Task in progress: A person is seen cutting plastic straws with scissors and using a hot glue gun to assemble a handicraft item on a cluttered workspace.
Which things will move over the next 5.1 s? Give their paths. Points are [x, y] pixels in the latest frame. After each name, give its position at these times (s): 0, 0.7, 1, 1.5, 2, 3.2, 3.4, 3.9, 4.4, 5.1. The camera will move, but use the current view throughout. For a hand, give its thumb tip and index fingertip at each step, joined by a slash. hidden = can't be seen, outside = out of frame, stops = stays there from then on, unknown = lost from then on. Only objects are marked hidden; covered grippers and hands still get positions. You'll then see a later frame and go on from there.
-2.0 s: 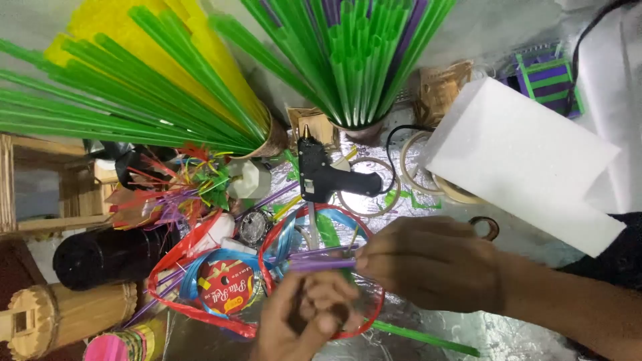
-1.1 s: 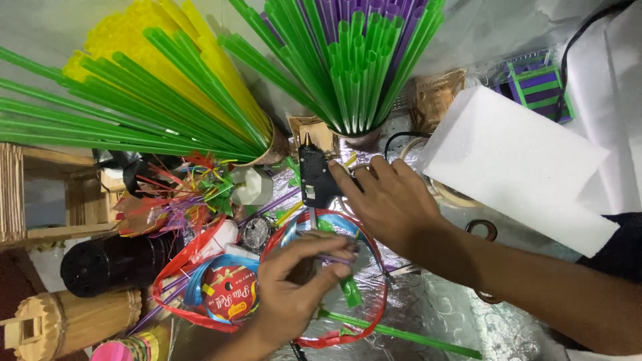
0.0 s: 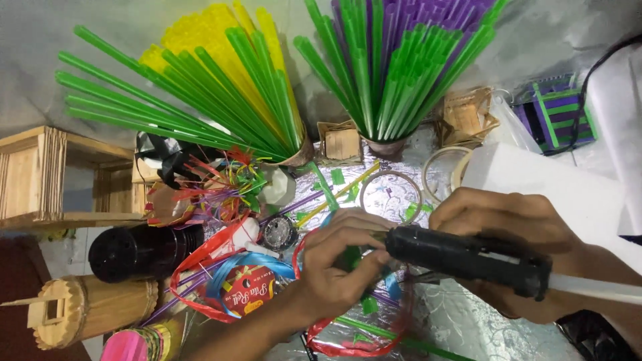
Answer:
black hot glue gun: [469, 261] [462, 246] [461, 250] [463, 252] [462, 250] [467, 243] stops
left hand: [391, 252]/[388, 242] [372, 242]/[372, 236] [374, 244]/[373, 236] [379, 247]/[376, 240] [379, 248]/[376, 240] [374, 239]/[374, 235] stops
right hand: [446, 266]/[431, 260] [465, 275]/[440, 248] [459, 277]/[448, 262] [457, 279]/[452, 262] [455, 279]/[467, 269] [465, 267]/[463, 259] [460, 266]/[467, 263] [464, 266]/[471, 261] stops

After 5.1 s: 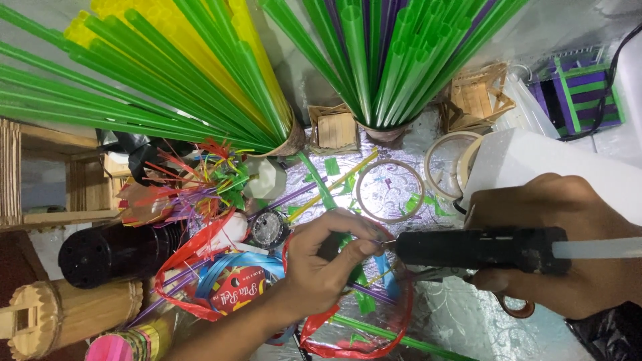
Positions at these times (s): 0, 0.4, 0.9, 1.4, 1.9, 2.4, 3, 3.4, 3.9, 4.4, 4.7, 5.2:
black hot glue gun: [480, 249] [479, 249] [478, 247] [477, 244] [475, 245] [471, 242] [464, 224] [352, 222] [335, 176] [342, 182] stops
short fringed purple straw piece: [376, 242] [376, 242] [376, 241] [375, 240] [375, 237] [373, 239] [322, 230] [280, 259] [305, 275] [318, 251] [310, 232] [329, 241]
left hand: [372, 240]/[369, 237] [372, 240]/[369, 237] [372, 240]/[371, 237] [369, 238]/[369, 235] [369, 236]/[368, 231] [368, 239]/[368, 235] [321, 233]/[325, 230] [283, 266]/[280, 262] [313, 281]/[293, 275] [335, 255]/[323, 241] [314, 235]/[314, 227] [334, 244]/[334, 238]
right hand: [469, 276]/[478, 259] [470, 274]/[481, 260] [466, 270]/[476, 255] [463, 268]/[482, 262] [461, 268]/[478, 262] [458, 265]/[476, 256] [453, 260]/[443, 218] [387, 226]/[372, 213] [350, 197]/[354, 160] [340, 285]/[345, 288] [362, 286]/[359, 287] [408, 273]/[380, 262]

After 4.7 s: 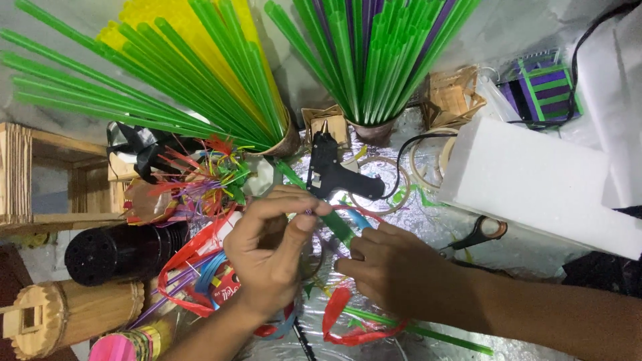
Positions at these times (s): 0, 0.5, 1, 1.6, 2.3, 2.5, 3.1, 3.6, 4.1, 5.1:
short fringed purple straw piece: [308, 213] [325, 219] [337, 214] [355, 231] [364, 234] [367, 236] [363, 232] [346, 225] [342, 213] [343, 220]
thin yellow straw strip: hidden hidden [359, 294] [460, 178] [466, 193] [462, 209] [459, 198] [451, 173] [443, 191] [435, 224]
left hand: [312, 215]/[311, 208] [329, 222]/[329, 217] [340, 217]/[338, 211] [373, 235]/[371, 226] [374, 233]/[371, 227] [372, 234]/[371, 230] [370, 233]/[368, 229] [361, 228]/[356, 222] [347, 219]/[344, 212] [354, 220]/[349, 215]
right hand: [357, 273]/[354, 274] [399, 261]/[373, 251] [393, 282]/[392, 297] [431, 235]/[442, 200] [428, 230]/[441, 207] [421, 240]/[432, 222] [418, 231]/[432, 211] [412, 210]/[417, 201] [442, 198]/[460, 185] [446, 234]/[445, 220]

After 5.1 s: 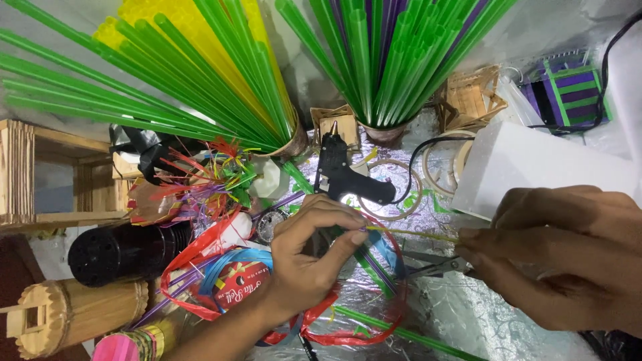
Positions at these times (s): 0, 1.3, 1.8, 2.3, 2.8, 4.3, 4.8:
thin yellow straw strip: [451, 239] [451, 238] [451, 239] [465, 244] stops
left hand: [364, 231]/[359, 225] [368, 231]/[363, 223] [373, 233]/[368, 225] [377, 235]/[371, 227] stops
right hand: [464, 250]/[464, 236] [462, 248]/[460, 234] [461, 250]/[462, 234] [459, 244]/[462, 237] [456, 246]/[459, 236] [456, 241]/[461, 239] [454, 240]/[459, 242]

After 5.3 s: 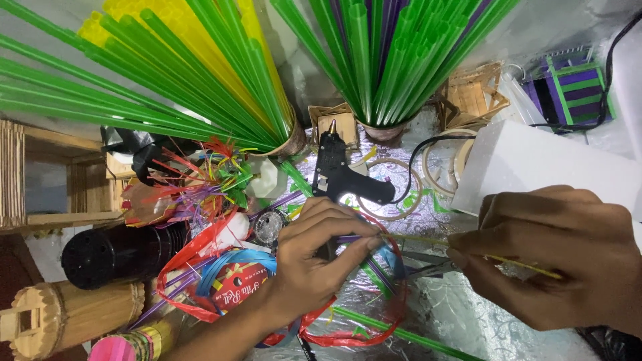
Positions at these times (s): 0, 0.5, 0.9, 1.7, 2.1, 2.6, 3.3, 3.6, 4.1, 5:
thin yellow straw strip: [466, 248] [466, 247] [466, 249] [466, 253] [466, 251] [466, 251] [465, 245] [442, 225] [405, 243] hidden
left hand: [379, 238]/[375, 232] [380, 239]/[377, 233] [378, 239]/[377, 232] [381, 241]/[378, 234] [381, 240]/[378, 233] [381, 241]/[378, 234] [380, 238]/[374, 229] [376, 234]/[372, 225] [392, 246]/[388, 242] [378, 254]/[387, 248]
right hand: [453, 243]/[461, 245] [455, 247]/[460, 247] [454, 244]/[460, 247] [453, 248]/[460, 252] [454, 244]/[458, 249] [452, 243]/[457, 251] [454, 242]/[455, 240] [460, 279]/[445, 234] [428, 256]/[415, 245] [419, 266]/[408, 254]

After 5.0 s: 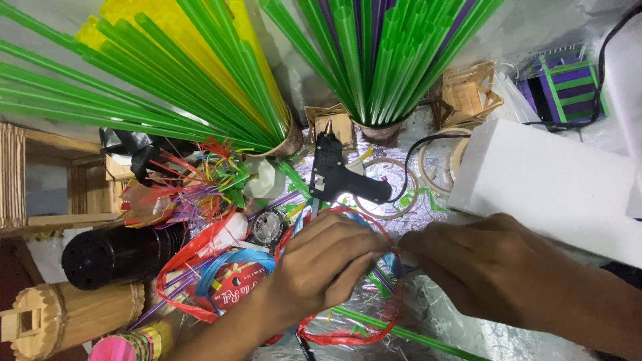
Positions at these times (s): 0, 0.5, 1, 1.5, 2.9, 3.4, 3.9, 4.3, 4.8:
short fringed purple straw piece: hidden hidden hidden [337, 243] [415, 254] [433, 243] [396, 214] [415, 226] [423, 197]
thin yellow straw strip: hidden hidden hidden [383, 252] hidden hidden hidden [384, 253] [403, 245]
left hand: [373, 251]/[381, 246] [365, 247]/[380, 250] [365, 248]/[379, 247] [375, 248]/[377, 246] [380, 251]/[373, 241] [390, 266]/[381, 253] [355, 237]/[361, 227] [379, 260]/[381, 249] [299, 218]/[315, 247]
right hand: [414, 263]/[403, 252] [413, 259]/[393, 250] [414, 257]/[394, 254] [398, 263]/[380, 247] [407, 269]/[402, 245] [392, 265]/[394, 248] [478, 187]/[461, 160] [394, 261]/[386, 243] [413, 236]/[397, 232]

